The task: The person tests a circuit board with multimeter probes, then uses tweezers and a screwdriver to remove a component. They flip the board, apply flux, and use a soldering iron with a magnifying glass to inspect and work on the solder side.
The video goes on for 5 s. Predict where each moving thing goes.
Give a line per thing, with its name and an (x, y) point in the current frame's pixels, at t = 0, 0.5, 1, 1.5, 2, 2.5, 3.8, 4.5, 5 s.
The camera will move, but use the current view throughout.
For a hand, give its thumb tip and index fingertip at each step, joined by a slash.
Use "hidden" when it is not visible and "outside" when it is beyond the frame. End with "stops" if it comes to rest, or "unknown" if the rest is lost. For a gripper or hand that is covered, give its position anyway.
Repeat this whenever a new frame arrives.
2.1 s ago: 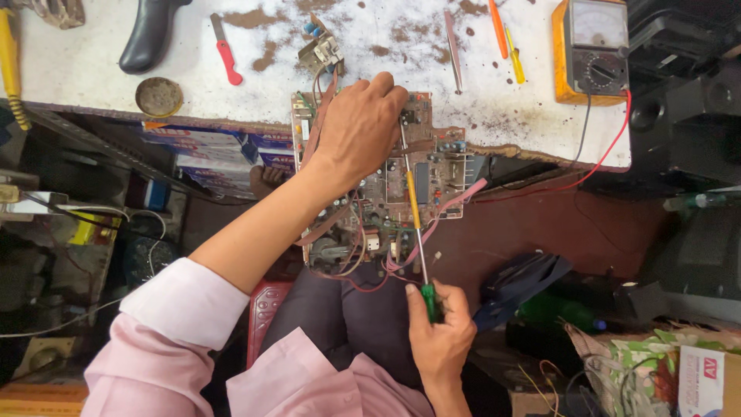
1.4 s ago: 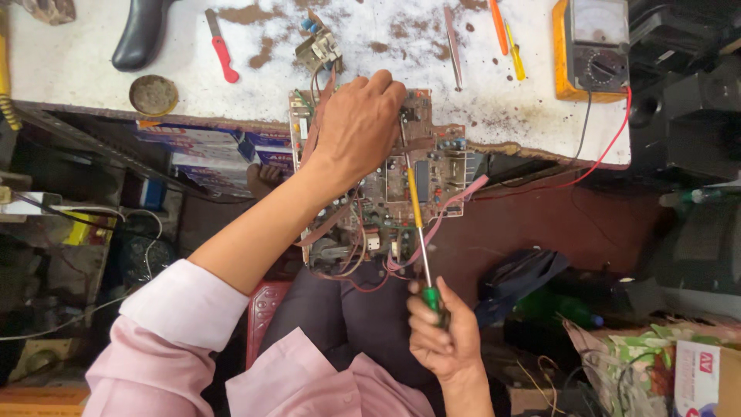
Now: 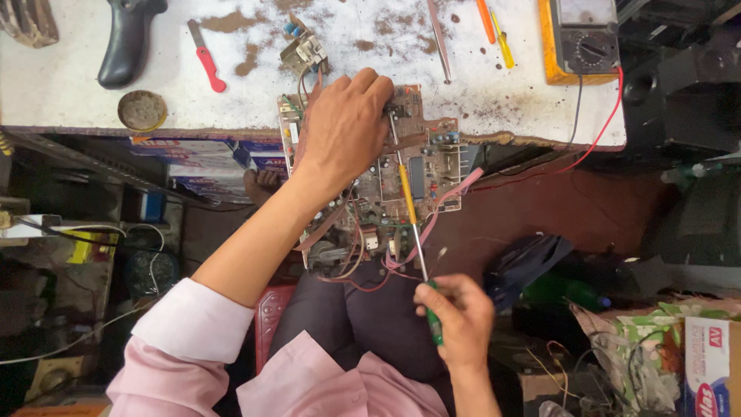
large circuit board: (370, 180) (372, 178) (370, 180) (368, 179) (380, 177) (367, 175) (341, 27) (342, 40) (344, 53)
long green-handled screwdriver: (415, 226) (420, 226) (410, 223) (406, 215) (592, 183) (542, 60) (527, 56) stops
left hand: (378, 117)/(381, 101) (374, 115)/(386, 103) (402, 124)/(390, 106) (397, 125)/(386, 109) (373, 155)/(384, 125) (354, 271)/(355, 239) outside (284, 26)/(241, 5) (276, 159)/(254, 136)
right hand: (434, 287)/(441, 279) (437, 289)/(424, 284) (422, 279)/(426, 265) (435, 273)/(413, 277) (605, 256)/(584, 248) (545, 102)/(554, 76) outside unknown

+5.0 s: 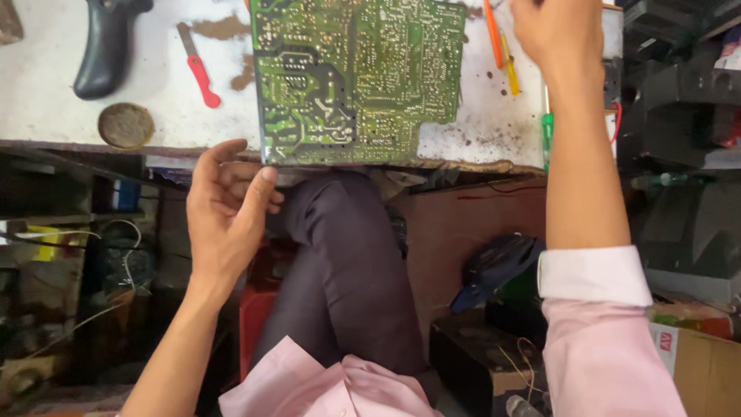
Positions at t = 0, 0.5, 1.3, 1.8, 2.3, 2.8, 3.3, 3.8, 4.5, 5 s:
large circuit board: (350, 70) (342, 54) (344, 83) (375, 62) (337, 63) (341, 72) stops
small yellow screwdriver: (511, 70) (505, 76) (496, 85) (506, 8) outside (308, 199) (189, 164) (185, 110) (207, 224) (210, 226)
round flux tin: (125, 125) (125, 125) (125, 125) (125, 125) (125, 125) (123, 114) (79, 140) (110, 176) (188, 222) (186, 232)
red-handled blade: (199, 68) (199, 68) (199, 68) (199, 68) (199, 68) (199, 68) (176, 122) (135, 88) stops
left hand: (269, 172)/(246, 144) (275, 154)/(264, 146) (291, 187)/(277, 189) (331, 151)/(308, 127) (351, 156)/(350, 145) (174, 133)/(95, 99) (128, 136)/(60, 125) (164, 176)/(100, 164) (238, 215)/(178, 204) (233, 222)/(181, 216)

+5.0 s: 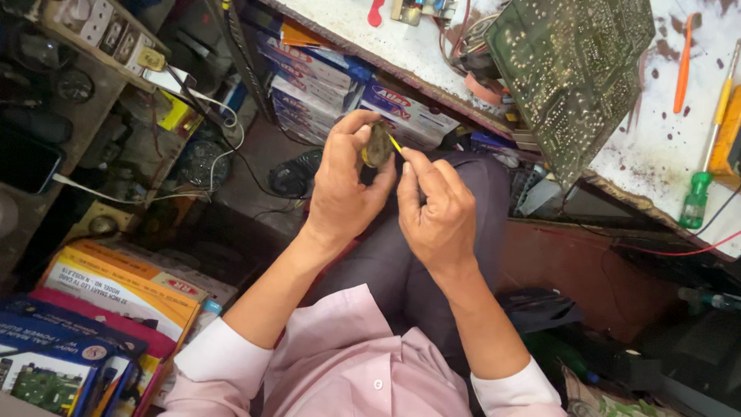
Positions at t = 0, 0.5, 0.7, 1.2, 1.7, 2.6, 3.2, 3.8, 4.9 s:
large circuit board: (570, 67) (570, 67) (570, 67) (570, 67) (570, 67) (526, 143) (547, 143) (540, 142) (529, 139)
small yellow screwdriver: (398, 147) (454, 174) (531, 190) (583, 167) (603, 146) (578, 218) (587, 198) (586, 187) (575, 190)
round flux tin: (376, 144) (393, 152) (418, 164) (380, 83) outside stops
left hand: (389, 157)/(367, 130) (404, 165)/(377, 132) (423, 181)/(400, 137) (378, 95)/(339, 72) (299, 19)/outside (414, 188)/(403, 140) (436, 186)/(421, 144) (445, 195)/(435, 140) (439, 218)/(432, 141)
right hand: (409, 170)/(407, 153) (483, 183)/(461, 179) (551, 213)/(540, 197) (586, 181)/(589, 165) (605, 160)/(603, 144) (571, 235)/(580, 217) (588, 213)/(590, 198) (583, 201)/(593, 184) (571, 202)/(584, 186)

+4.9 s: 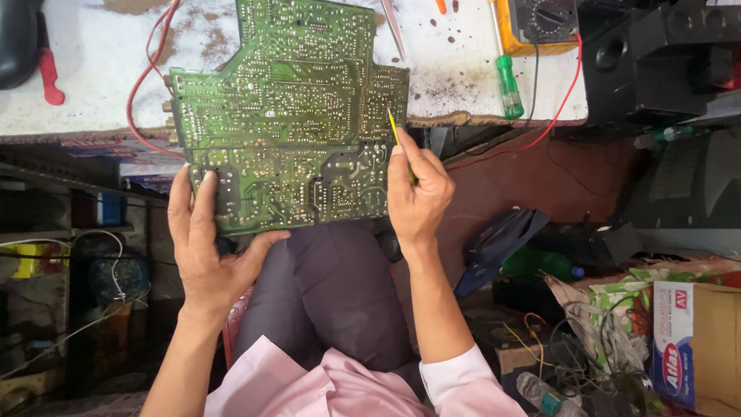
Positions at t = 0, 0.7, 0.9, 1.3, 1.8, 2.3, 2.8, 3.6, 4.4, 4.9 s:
small yellow screwdriver: (397, 137) (388, 136) (387, 138) (393, 132) (395, 137) (389, 134) (390, 124) (395, 126) (447, 5) (460, 17)
yellow soldering iron: hidden hidden hidden hidden hidden hidden hidden hidden outside (244, 241)
left hand: (285, 233)/(205, 175) (274, 227)/(194, 171) (275, 229)/(195, 172) (276, 228)/(197, 172) (276, 230)/(198, 172) (276, 229)/(198, 171) (276, 229)/(198, 171) (276, 229)/(198, 169) outside (279, 313)/(239, 303)
right hand: (399, 149)/(402, 128) (391, 153)/(393, 132) (391, 157)/(394, 136) (395, 147)/(398, 126) (400, 151)/(402, 130) (390, 153)/(394, 131) (394, 140)/(397, 118) (397, 140)/(400, 120) (461, 7)/outside (223, 288)/(220, 262)

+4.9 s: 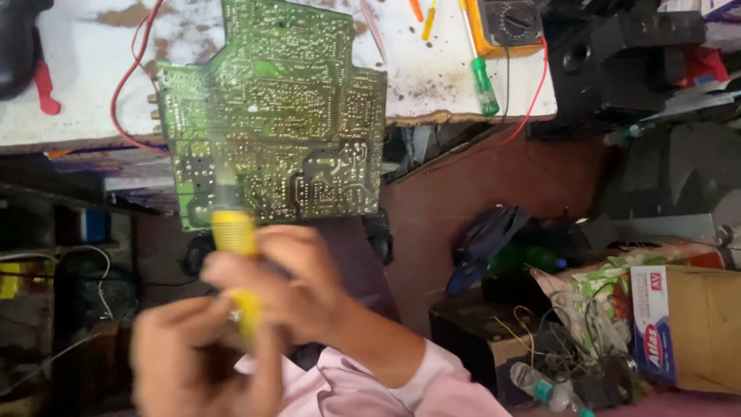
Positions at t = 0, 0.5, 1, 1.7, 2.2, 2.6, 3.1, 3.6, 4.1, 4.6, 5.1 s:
yellow soldering iron: (235, 237) (508, 218) (504, 233) (583, 370) (667, 366) (584, 355) (569, 343) (576, 336) (508, 217) (105, 90) (34, 62)
left hand: (272, 307)/(232, 299) (256, 216)/(244, 220) (343, 316)/(347, 287) (325, 356)/(326, 347) (279, 346)/(276, 339) unknown
right hand: (215, 285)/(213, 257) (523, 214)/(514, 230) (520, 236)/(511, 234) (601, 391)/(581, 346) (680, 366)/(677, 352) (595, 333)/(599, 328) (576, 326)/(584, 319) (592, 342)/(585, 334) (541, 212)/(495, 220) (57, 94)/(48, 78) outside

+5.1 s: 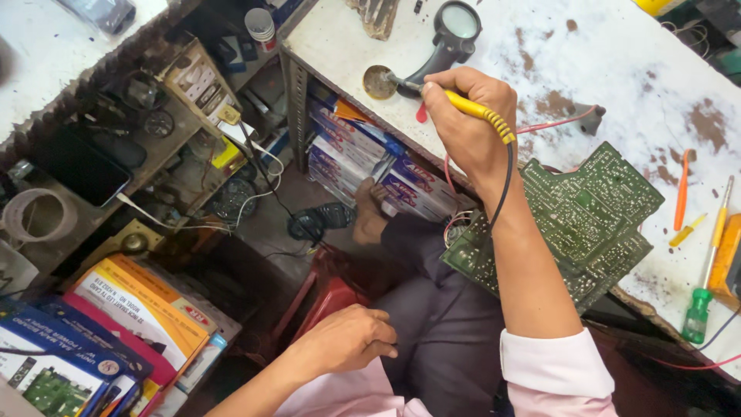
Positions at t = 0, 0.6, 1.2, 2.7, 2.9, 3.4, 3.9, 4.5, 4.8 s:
yellow soldering iron: (461, 103) (580, 184) (705, 411) (690, 376) (687, 374) (677, 365) stops
left hand: (392, 355)/(385, 349) (386, 383)/(386, 376) (425, 357)/(432, 344) (425, 348)/(430, 337) stops
right hand: (429, 86)/(427, 85) (611, 190)/(587, 175) (717, 405)/(717, 400) (680, 348)/(682, 340) (677, 348)/(679, 341) (667, 338)/(669, 330) (665, 336)/(668, 328) (665, 337)/(667, 330) (667, 334)/(672, 326)

